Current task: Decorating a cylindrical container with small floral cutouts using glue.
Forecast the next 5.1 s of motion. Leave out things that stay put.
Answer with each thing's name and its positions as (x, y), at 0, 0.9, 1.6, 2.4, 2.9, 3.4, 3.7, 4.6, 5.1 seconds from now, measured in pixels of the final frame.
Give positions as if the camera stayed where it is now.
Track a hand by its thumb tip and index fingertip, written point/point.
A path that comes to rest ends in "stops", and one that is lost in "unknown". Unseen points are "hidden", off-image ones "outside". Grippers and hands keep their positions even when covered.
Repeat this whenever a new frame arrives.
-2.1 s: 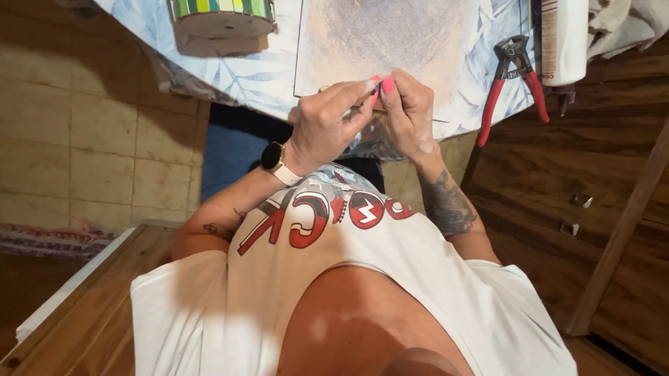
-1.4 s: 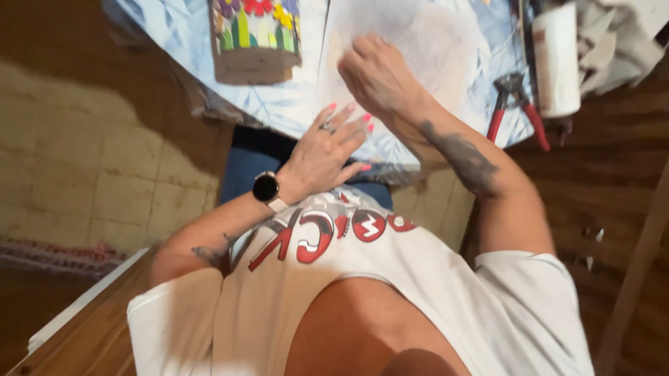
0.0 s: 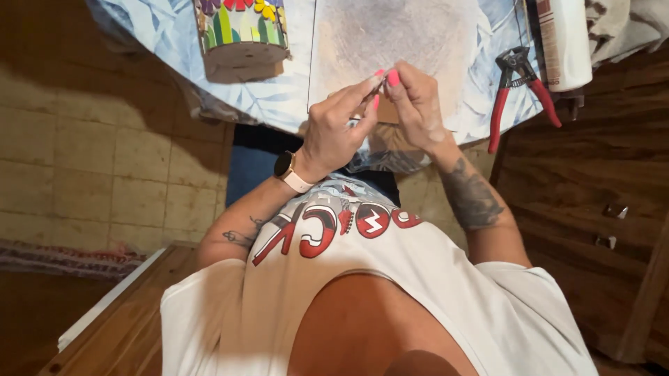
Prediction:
small purple mosaic tile piece: (383, 82) (385, 91) (385, 98) (385, 107) hidden hidden hidden (389, 105) hidden
left hand: (373, 101)/(379, 77) (379, 104)/(379, 83) (367, 162)/(363, 119) (378, 115)/(383, 100) (382, 144)/(374, 114) (370, 158)/(368, 119) (372, 157)/(367, 119) (381, 112)/(388, 96) (382, 142)/(382, 116)
right hand: (390, 77)/(393, 98) (391, 86)/(387, 104) (345, 65)/(357, 66) (390, 104)/(391, 119) (418, 109)/(424, 113) unknown

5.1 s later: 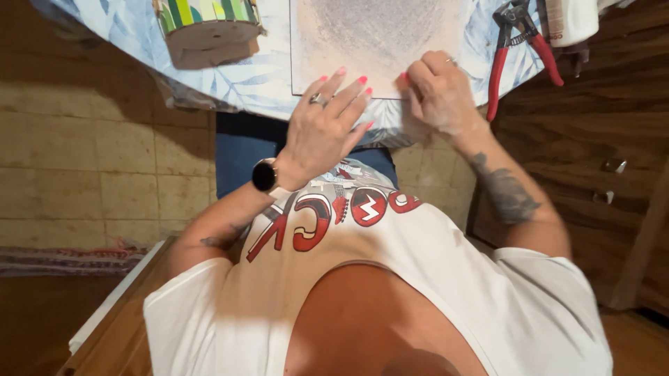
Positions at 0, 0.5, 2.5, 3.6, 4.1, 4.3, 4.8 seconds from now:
left hand: (372, 120)/(370, 91) (359, 142)/(359, 102) (360, 140)/(359, 103) (367, 88)/(371, 76) (363, 125)/(361, 89) (360, 129)/(359, 92) (356, 130)/(355, 91)
right hand: (403, 76)/(414, 87) (337, 58)/(344, 62) (316, 29)/(330, 32) (380, 74)/(378, 96) (389, 76)/(403, 76) (332, 40)/(347, 41) (374, 35)/(379, 39)

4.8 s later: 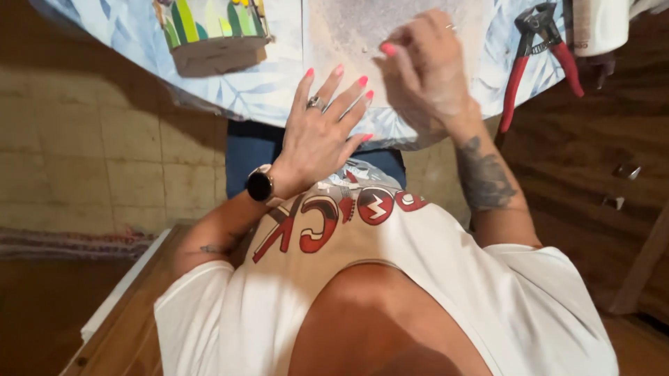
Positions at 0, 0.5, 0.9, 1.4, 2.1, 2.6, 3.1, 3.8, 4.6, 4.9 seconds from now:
small purple mosaic tile piece: hidden (383, 69) (386, 76) (387, 74) (386, 77) (386, 77) (385, 77) (387, 80) (386, 90) (386, 91)
left hand: (369, 139)/(369, 99) (377, 96)/(370, 56) (381, 87)/(386, 65) (388, 82)/(396, 66) (384, 84)/(388, 68) (382, 86)/(388, 72) (381, 85)/(388, 69) (388, 87)/(397, 71) (384, 95)/(388, 82) (385, 97)/(391, 85)
right hand: (392, 42)/(397, 46) (387, 66)/(379, 76) (388, 69)/(376, 78) (389, 69)/(384, 78) (400, 75)/(386, 78) (391, 78)/(390, 75) (389, 81)/(388, 76) (390, 82)/(388, 84) (393, 88)/(373, 107) (393, 88)/(376, 109)

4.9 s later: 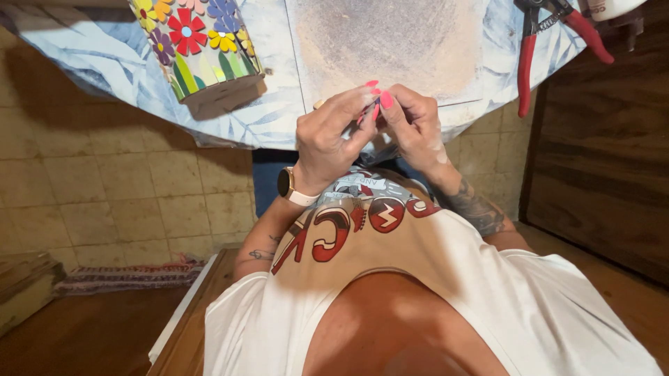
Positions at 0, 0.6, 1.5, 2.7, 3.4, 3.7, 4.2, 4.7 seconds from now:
small purple mosaic tile piece: (377, 100) (382, 93) (389, 84) (370, 89) hidden hidden hidden (506, 112)
white glue bottle with brown nozzle: (614, 8) (614, 8) (614, 8) (614, 8) (614, 8) (614, 8) (625, 46) (636, 84)
left hand: (377, 107)/(379, 95) (371, 146)/(360, 111) (376, 120)/(376, 87) (372, 106)/(369, 82) (440, 122)/(434, 114) (437, 120)/(437, 116) (463, 95)/(464, 82) (496, 116)/(495, 105)
right hand: (385, 96)/(373, 119) (383, 76)/(402, 81) (396, 82)/(394, 97) (377, 84)/(373, 104) (446, 127)/(435, 102) (484, 111)/(466, 104) unknown

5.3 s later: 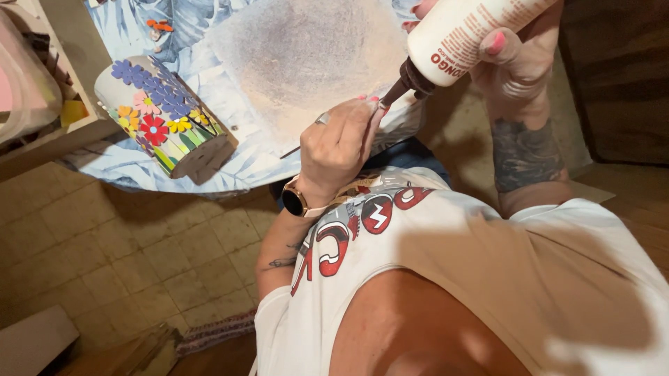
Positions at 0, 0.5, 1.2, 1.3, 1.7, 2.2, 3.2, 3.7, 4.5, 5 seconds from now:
small purple mosaic tile piece: (380, 103) (383, 106) (384, 104) (383, 105) (387, 102) (329, 100) (323, 101) (322, 98) (180, 95) (148, 87)
white glue bottle with brown nozzle: (473, 28) (474, 30) (473, 29) (473, 28) (473, 29) outside outside stops
left hand: (381, 109)/(373, 104) (383, 112)/(375, 107) (387, 110)/(376, 107) (385, 111)/(376, 107) (389, 109)/(379, 107) (320, 110)/(339, 104) (314, 109)/(336, 110) (290, 106)/(341, 85) (180, 170)/(186, 120) (106, 179)/(101, 150)
right hand: (488, 37)/outside (490, 34)/outside (488, 35)/outside (487, 35)/outside (485, 41)/outside outside (317, 110)/(324, 98) (318, 105)/(327, 92) (146, 104)/(150, 92) (120, 90)/(112, 78)

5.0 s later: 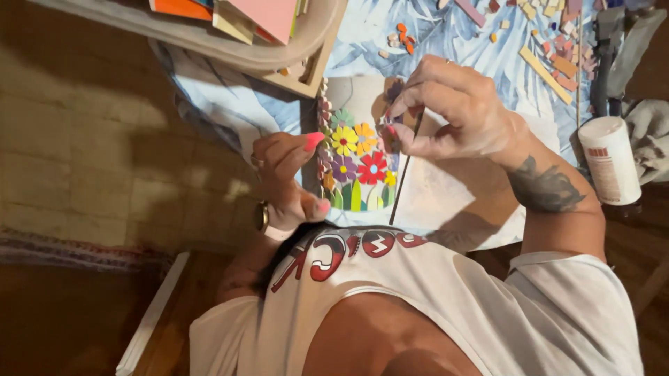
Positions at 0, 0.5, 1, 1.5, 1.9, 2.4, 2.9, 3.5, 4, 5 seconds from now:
small purple mosaic tile piece: (388, 121) (381, 113) (379, 110) (378, 109) (378, 108) (378, 108) stops
left hand: (316, 207)/(310, 154) (307, 192)/(303, 137) (306, 187)/(305, 134) (305, 184)/(303, 133) (305, 182)/(303, 132) (302, 182)/(303, 132) (302, 181)/(302, 133) (301, 182)/(302, 136) (299, 177)/(304, 137) (298, 193)/(296, 149)
right hand: (392, 128)/(396, 110) (382, 110)/(381, 95) (380, 109)/(381, 95) (427, 91)/(423, 85) (403, 110)/(390, 93) (402, 114)/(390, 102) (398, 116)/(383, 103) (395, 115)/(382, 101) (494, 1)/(486, 6) (445, 75)/(455, 80)

